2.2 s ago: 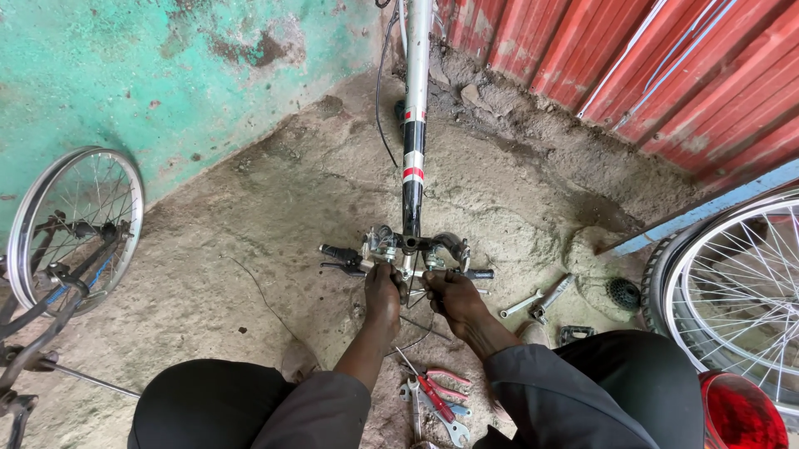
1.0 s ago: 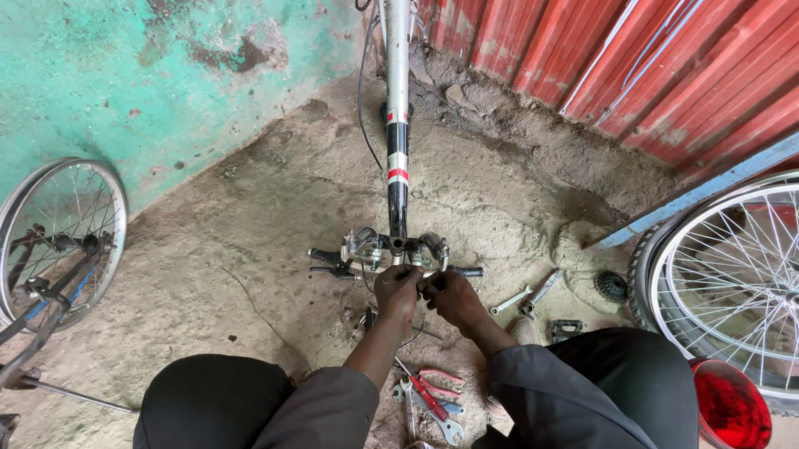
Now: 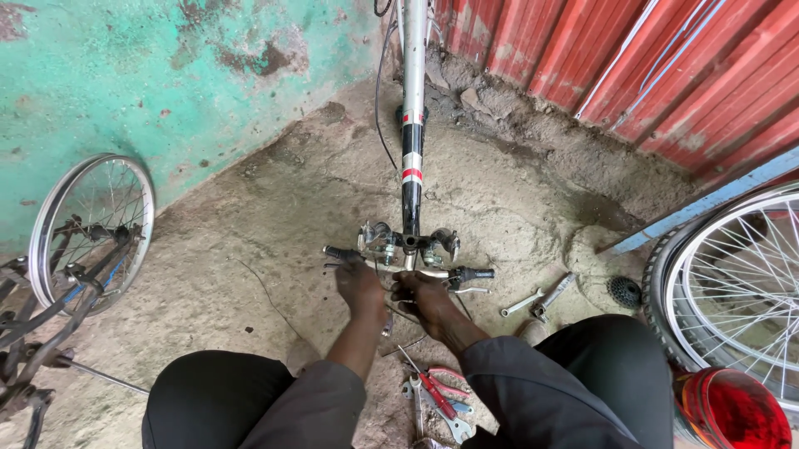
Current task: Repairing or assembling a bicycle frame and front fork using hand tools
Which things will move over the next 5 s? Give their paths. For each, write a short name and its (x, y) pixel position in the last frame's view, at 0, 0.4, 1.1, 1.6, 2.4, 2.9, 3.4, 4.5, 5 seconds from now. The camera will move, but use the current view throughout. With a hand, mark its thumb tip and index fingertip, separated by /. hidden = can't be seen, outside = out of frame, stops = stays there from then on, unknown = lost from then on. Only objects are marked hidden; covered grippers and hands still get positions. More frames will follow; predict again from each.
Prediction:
left hand: (354, 259)/(355, 264) (360, 236)/(361, 230) (358, 253)/(353, 237) (368, 264)/(361, 255) (369, 262)/(360, 255) (369, 262)/(361, 252) (372, 263)/(362, 253) stops
right hand: (401, 274)/(394, 277) (390, 265)/(381, 264) (393, 263)/(377, 269) (393, 265)/(388, 268) (386, 270)/(391, 269) stops

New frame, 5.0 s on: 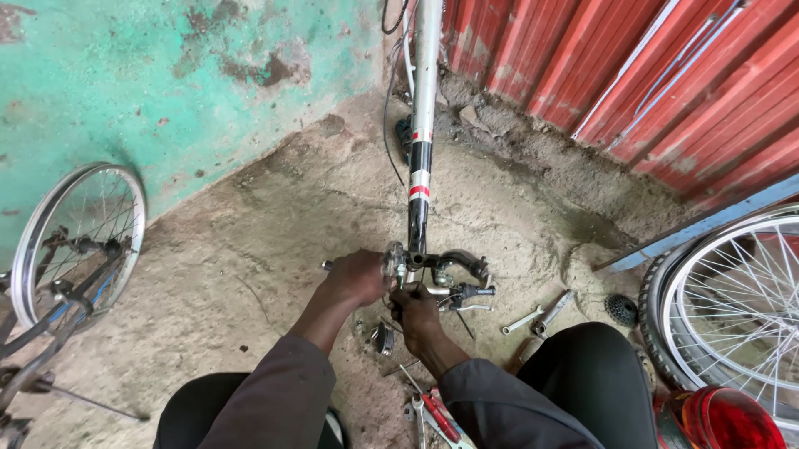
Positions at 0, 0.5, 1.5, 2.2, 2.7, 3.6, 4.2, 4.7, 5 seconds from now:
thin black brake cable: hidden hidden (420, 283) (416, 288) (408, 296) (431, 304) stops
left hand: (389, 279)/(376, 273) (400, 282)/(391, 284) (403, 273)/(396, 278) (408, 277)/(404, 273) (397, 271)/(397, 282) (425, 298)/(422, 296) (418, 296)/(415, 293) (417, 300)/(417, 298) (417, 301)/(417, 300)
right hand: (393, 288)/(400, 290) (391, 298)/(397, 296) (408, 296)/(416, 295) (417, 296)/(421, 286) (431, 301)/(426, 287) (440, 299)/(442, 298) (431, 306)/(433, 299) stops

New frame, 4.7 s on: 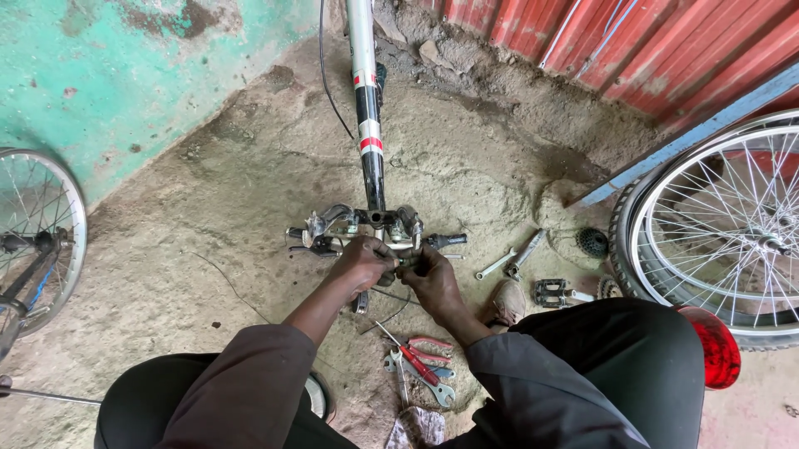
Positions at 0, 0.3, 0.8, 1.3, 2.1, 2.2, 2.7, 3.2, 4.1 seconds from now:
left hand: (388, 262)/(388, 260) (388, 263)/(390, 261) (368, 274)/(365, 271) (374, 288)/(366, 285) (414, 304)/(414, 269) (427, 298)/(429, 255) (410, 324)/(409, 302) (394, 367)/(398, 359) (384, 282)/(384, 280)
right hand: (399, 272)/(404, 259) (400, 272)/(402, 261) (428, 276)/(429, 272) (452, 286)/(452, 288) (493, 262)/(488, 265) (493, 254)/(492, 253) (491, 255)/(493, 254) (403, 284)/(404, 287) (422, 310)/(426, 307)

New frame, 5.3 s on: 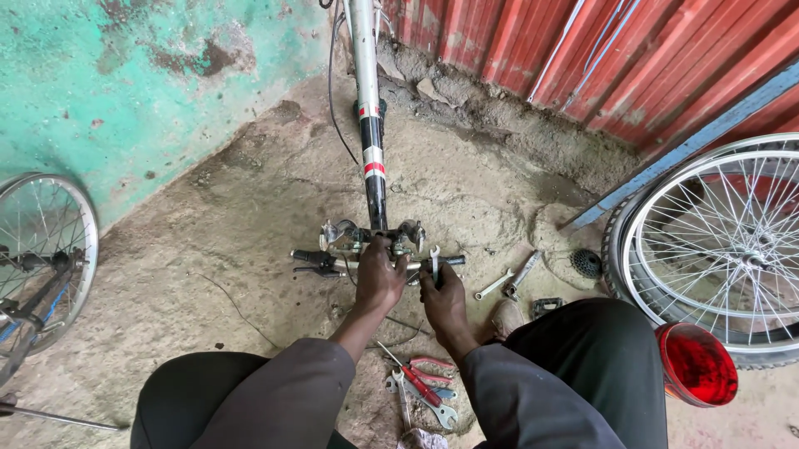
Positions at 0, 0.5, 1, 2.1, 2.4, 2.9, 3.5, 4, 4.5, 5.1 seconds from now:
small silver wrench: (434, 264) (435, 262) (439, 265) (406, 256) (405, 256) (404, 257) (406, 259) (408, 263) (444, 244) (474, 196)
silver brake arm with pad: (402, 246) hidden hidden (398, 252) (396, 252) (395, 253) (396, 258) (400, 265) (399, 252) (399, 250)
left hand: (404, 257)/(388, 245) (402, 249)/(388, 245) (404, 249)/(388, 245) (381, 249)/(385, 243) (381, 248)/(386, 243) (380, 251)/(386, 243) (390, 264)/(392, 248) (395, 264)/(395, 258) (412, 261)/(390, 242) (408, 250)/(392, 240)
right hand: (425, 272)/(425, 275) (422, 267)/(420, 273) (426, 272)/(425, 281) (394, 263)/(399, 250) (393, 262)/(397, 244) (390, 261)/(393, 251) (398, 267)/(400, 256) (401, 265)/(401, 254) (425, 242)/(420, 240) (490, 179)/(470, 183)

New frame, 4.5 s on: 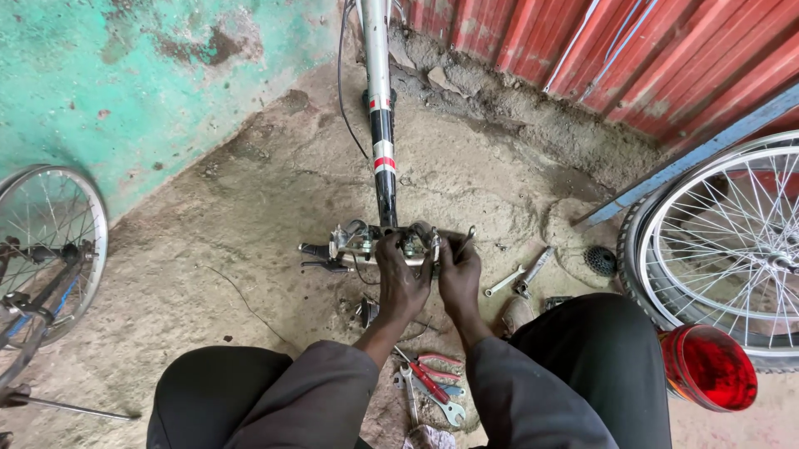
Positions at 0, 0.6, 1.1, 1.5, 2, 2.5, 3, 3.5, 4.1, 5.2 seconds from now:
small silver wrench: (459, 243) (494, 197) (509, 195) (451, 324) hidden hidden hidden hidden hidden hidden
silver brake arm with pad: (413, 249) (413, 248) (410, 247) (409, 250) (408, 253) (404, 245) (417, 251) (420, 263) (401, 286) (385, 306)
left hand: (426, 259)/(404, 240) (422, 248)/(406, 238) (414, 253)/(396, 237) (410, 288)/(391, 272) (401, 263)/(400, 262) (415, 250)/(406, 239) (414, 236)/(408, 233) (414, 255)/(411, 256) (385, 270)/(394, 279) (336, 281)/(385, 277)
right hand: (441, 241)/(436, 239) (512, 180)/(490, 183) (547, 192)/(527, 190) (452, 300)/(456, 285) (422, 341)/(423, 333) (452, 183)/(418, 238) (451, 183)/(420, 237) (448, 185)/(419, 238) (466, 207)/(447, 217) (405, 320)/(413, 289)

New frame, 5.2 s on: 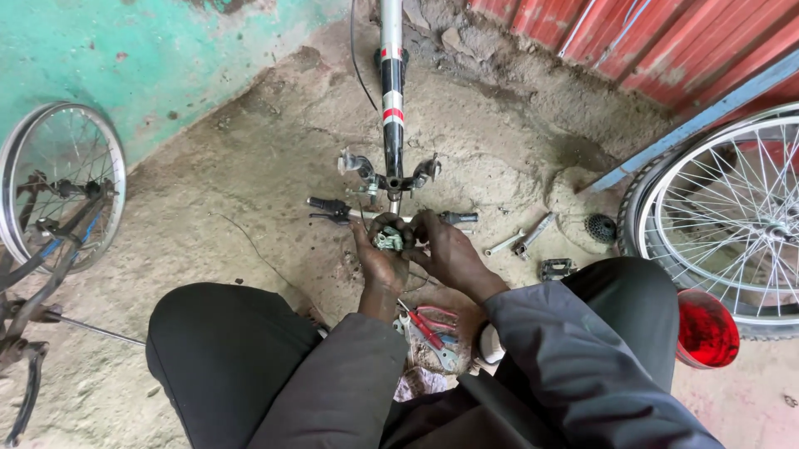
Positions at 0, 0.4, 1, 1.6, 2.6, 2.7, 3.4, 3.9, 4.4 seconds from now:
silver brake arm with pad: (390, 238) (410, 232) (449, 226) (435, 271) (434, 256) stops
silver brake arm with pad: (372, 187) (372, 187) (372, 187) hidden hidden hidden (383, 204) (378, 206) (377, 215)
left hand: (344, 220)/(391, 219) (366, 218)/(406, 218) (350, 203)/(345, 200) (376, 185)/(355, 170) (360, 175)/(384, 157) (361, 177)/(388, 157) (372, 178)/(396, 158) (371, 182)/(391, 159) (359, 183)/(393, 163)
right hand: (409, 257)/(417, 229) (411, 252)/(412, 230) (454, 221)/(455, 221) (451, 265)/(447, 265) (432, 260)/(451, 254) (404, 257)/(419, 244) (379, 195)/(389, 191) (378, 197)/(389, 185) (380, 198)/(390, 193)

